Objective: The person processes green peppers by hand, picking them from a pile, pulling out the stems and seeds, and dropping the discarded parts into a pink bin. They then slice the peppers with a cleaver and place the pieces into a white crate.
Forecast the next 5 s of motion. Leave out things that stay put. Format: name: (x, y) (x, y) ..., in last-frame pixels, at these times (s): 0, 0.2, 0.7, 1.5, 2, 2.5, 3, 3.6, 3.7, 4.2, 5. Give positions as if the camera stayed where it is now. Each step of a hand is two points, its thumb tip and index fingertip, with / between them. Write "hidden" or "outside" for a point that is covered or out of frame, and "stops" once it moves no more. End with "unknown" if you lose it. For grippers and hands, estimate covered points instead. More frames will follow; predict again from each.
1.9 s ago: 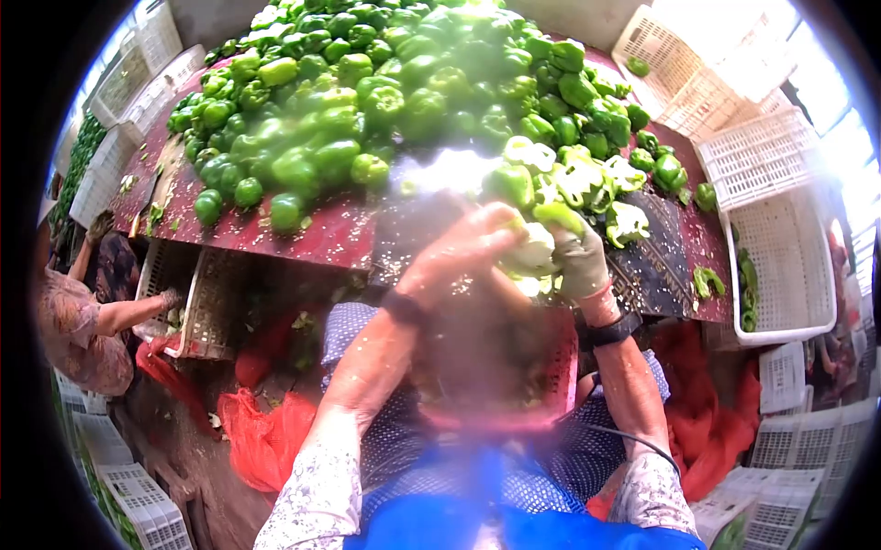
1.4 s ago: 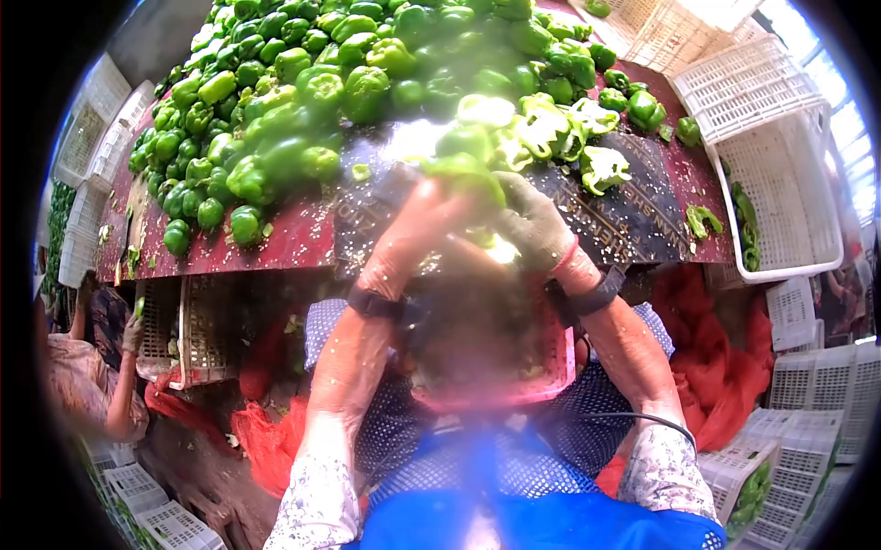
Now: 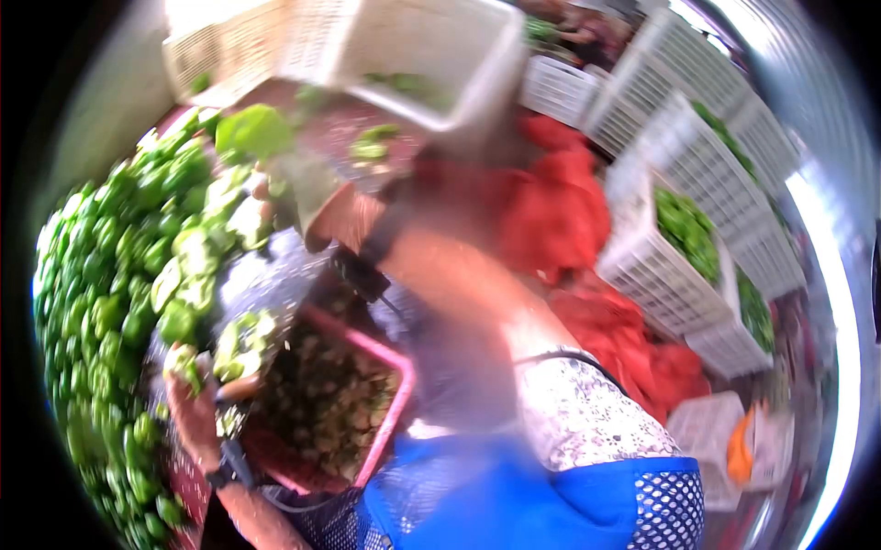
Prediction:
cut green bell pepper: (253, 133) (578, 125) hidden hidden hidden hidden hidden hidden hidden hidden hidden
cut green bell pepper: (251, 221) (251, 221) (251, 221) (250, 216) (193, 317) (197, 358) (187, 365) (198, 362) (201, 363) (178, 363) (173, 365)
left hand: (177, 375)/(180, 350) (175, 377)/(180, 355) (188, 367)/(190, 341) (195, 380)/(188, 363) (179, 375)/(181, 349) (171, 368)/(181, 342) (176, 376)/(193, 359) (176, 366)/(188, 349) (183, 364)/(190, 351) (176, 362)/(173, 348) (167, 370)/(170, 349)
right hand: (283, 160)/(272, 170) (580, 122)/(573, 132) (274, 255)/(270, 248) (250, 248)/(248, 224) (186, 283)/(179, 283) (201, 352)/(171, 339) (195, 346)/(185, 325) (222, 404)/(200, 383) (226, 400)/(207, 383) (211, 398)/(202, 381) (177, 376)/(186, 377)

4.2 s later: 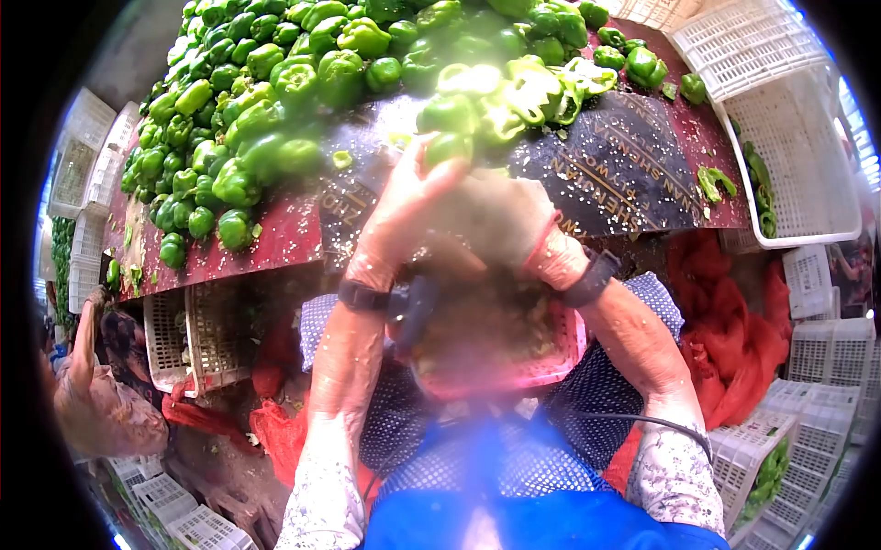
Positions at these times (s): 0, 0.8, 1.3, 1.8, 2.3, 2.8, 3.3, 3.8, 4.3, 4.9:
cut green bell pepper: (447, 158) (447, 155) (442, 163) (415, 182) (395, 187) (466, 134) (458, 158) (448, 152) (659, 143) hidden
left hand: (460, 160)/(456, 140) (438, 153)/(451, 137) (436, 153)/(459, 131) (388, 145)/(432, 128) (357, 149)/(407, 124) (374, 142)/(412, 119) (414, 157)/(437, 136) (432, 156)/(434, 127) (435, 177)/(439, 167) (429, 186)/(440, 173)
right hand: (446, 224)/(452, 199) (450, 174)/(448, 181) (448, 221)/(453, 209) (449, 202)/(453, 194) (487, 181)/(474, 168) (494, 169)/(467, 142) (498, 162)/(470, 158) (480, 187)/(460, 175) (715, 161)/(696, 139) (834, 408)/(832, 404)

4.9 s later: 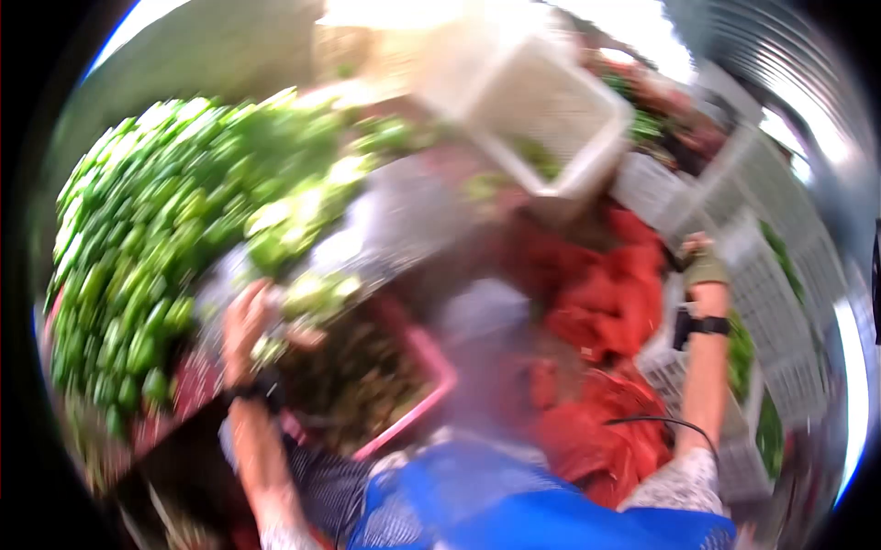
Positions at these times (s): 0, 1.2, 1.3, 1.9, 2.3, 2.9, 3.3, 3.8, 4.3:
cut green bell pepper: hidden (281, 237) (281, 237) (281, 237) (281, 237) (281, 237) (281, 237) (283, 230) (240, 270)
small green pepper piece: hidden hidden hidden (304, 333) (283, 305) (278, 308) (286, 280) hidden hidden
bunch of pepper cores and scraps: (319, 296) (313, 317) (315, 323) hidden hidden hidden hidden hidden hidden
cleaver with wooden handle: (268, 324) (268, 324) (268, 324) (220, 298) stops
left hand: (262, 295)/(267, 286) (288, 337)/(287, 324) (295, 347)/(293, 328) (239, 325)/(238, 306) (278, 325)/(276, 306) (246, 296)/(257, 290) (230, 296)/(239, 289) (269, 311)/(272, 298) (238, 290)/(248, 275)
right hand: (701, 236)/(695, 236) (323, 323)/(317, 309) (325, 329)/(321, 318) (295, 315)/(289, 308) (282, 297)/(279, 295) (289, 323)/(282, 319) (278, 277)/(272, 282) (298, 252)/(301, 236) (274, 273)/(275, 270)

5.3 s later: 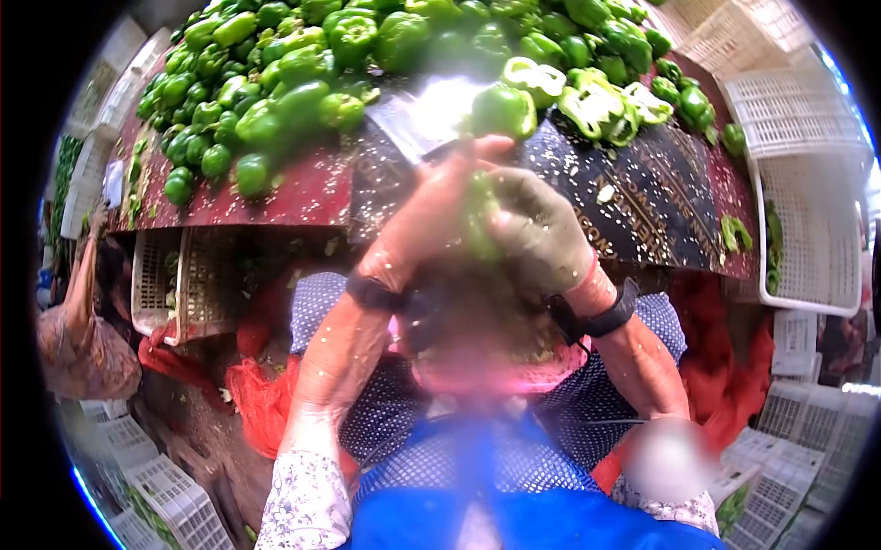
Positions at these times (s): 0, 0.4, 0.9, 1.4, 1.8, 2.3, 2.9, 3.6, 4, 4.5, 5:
cut green bell pepper: (480, 213) (517, 179) (515, 182) (528, 201) (525, 195) (508, 184) (531, 172) (524, 192) (523, 179) (483, 160) (454, 144)
left hand: (467, 137)/(503, 142) (492, 149)/(508, 139) (481, 150)/(503, 131) (517, 180)/(514, 152) (507, 193)/(514, 155) (485, 161)/(495, 165) (517, 173)/(532, 146) (509, 180)/(512, 156) (504, 207)/(524, 153) (457, 175)/(464, 131) (429, 143)/(440, 129)
right hand: (486, 209)/(481, 171) (527, 178)/(513, 145) (520, 191)/(507, 155) (528, 170)/(517, 157) (532, 204)/(510, 175) (538, 217)/(530, 174) (564, 161)/(550, 154) (534, 186)/(534, 160) (523, 195)/(534, 183) (553, 170)/(552, 144) (510, 185)/(504, 175)

